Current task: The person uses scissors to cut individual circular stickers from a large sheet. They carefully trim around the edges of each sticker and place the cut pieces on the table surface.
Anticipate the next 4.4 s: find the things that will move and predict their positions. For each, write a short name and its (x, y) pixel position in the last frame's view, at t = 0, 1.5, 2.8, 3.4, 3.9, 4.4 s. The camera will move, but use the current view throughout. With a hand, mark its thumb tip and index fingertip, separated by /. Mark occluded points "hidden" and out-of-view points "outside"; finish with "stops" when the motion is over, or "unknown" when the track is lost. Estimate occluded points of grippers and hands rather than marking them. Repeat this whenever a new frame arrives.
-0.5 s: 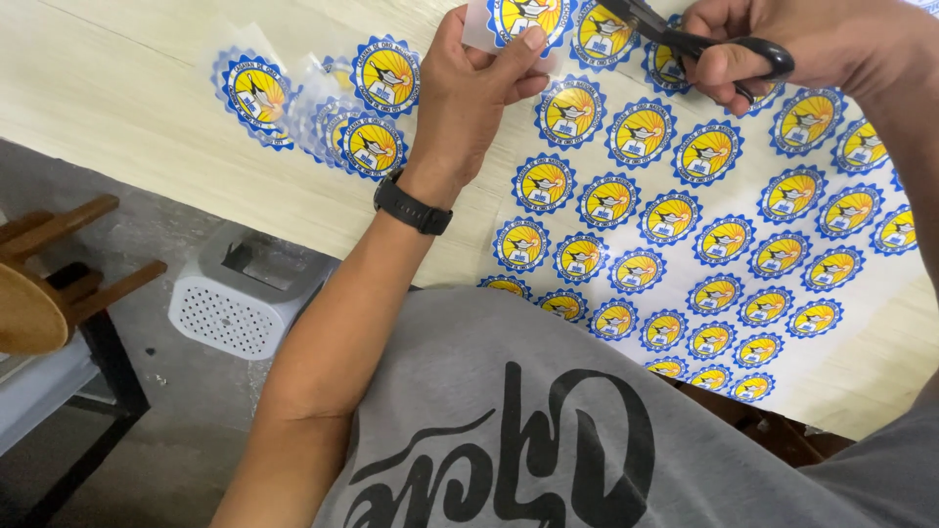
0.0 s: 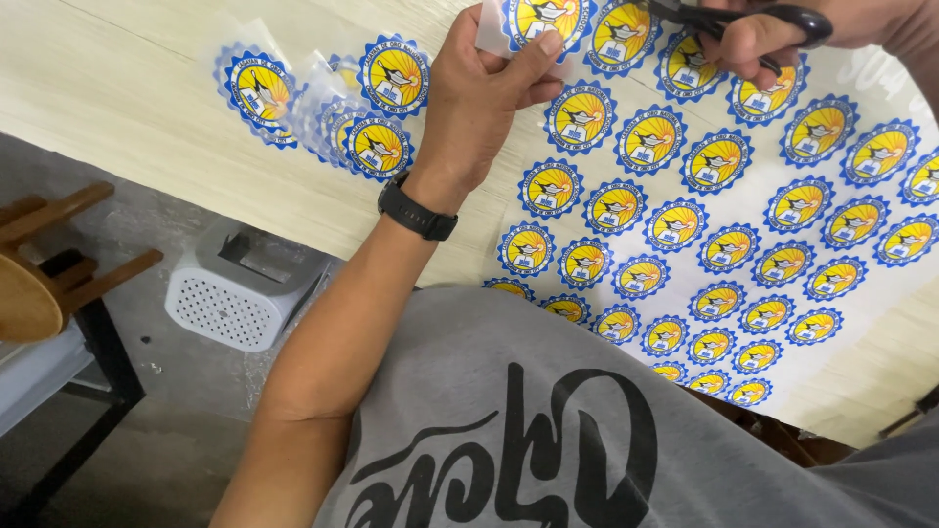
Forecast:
black-handled scissors: (701, 18) (729, 6) hidden (755, 107) (725, 128) (703, 143)
round blue and yellow sticker: (541, 18) (462, 20) hidden hidden hidden hidden
large sheet of blue and yellow stickers: (712, 220) (712, 220) (737, 163) (664, 165) (618, 167) (641, 156)
left hand: (553, 47)/(531, 23) (447, 2)/(418, 23) (508, 159)/(498, 129) unknown
right hand: (714, 59)/(757, 81) (665, 35)/(689, 42) (725, 67)/(722, 109) (724, 90)/(724, 116) (719, 93)/(702, 108) (697, 100)/(689, 131)

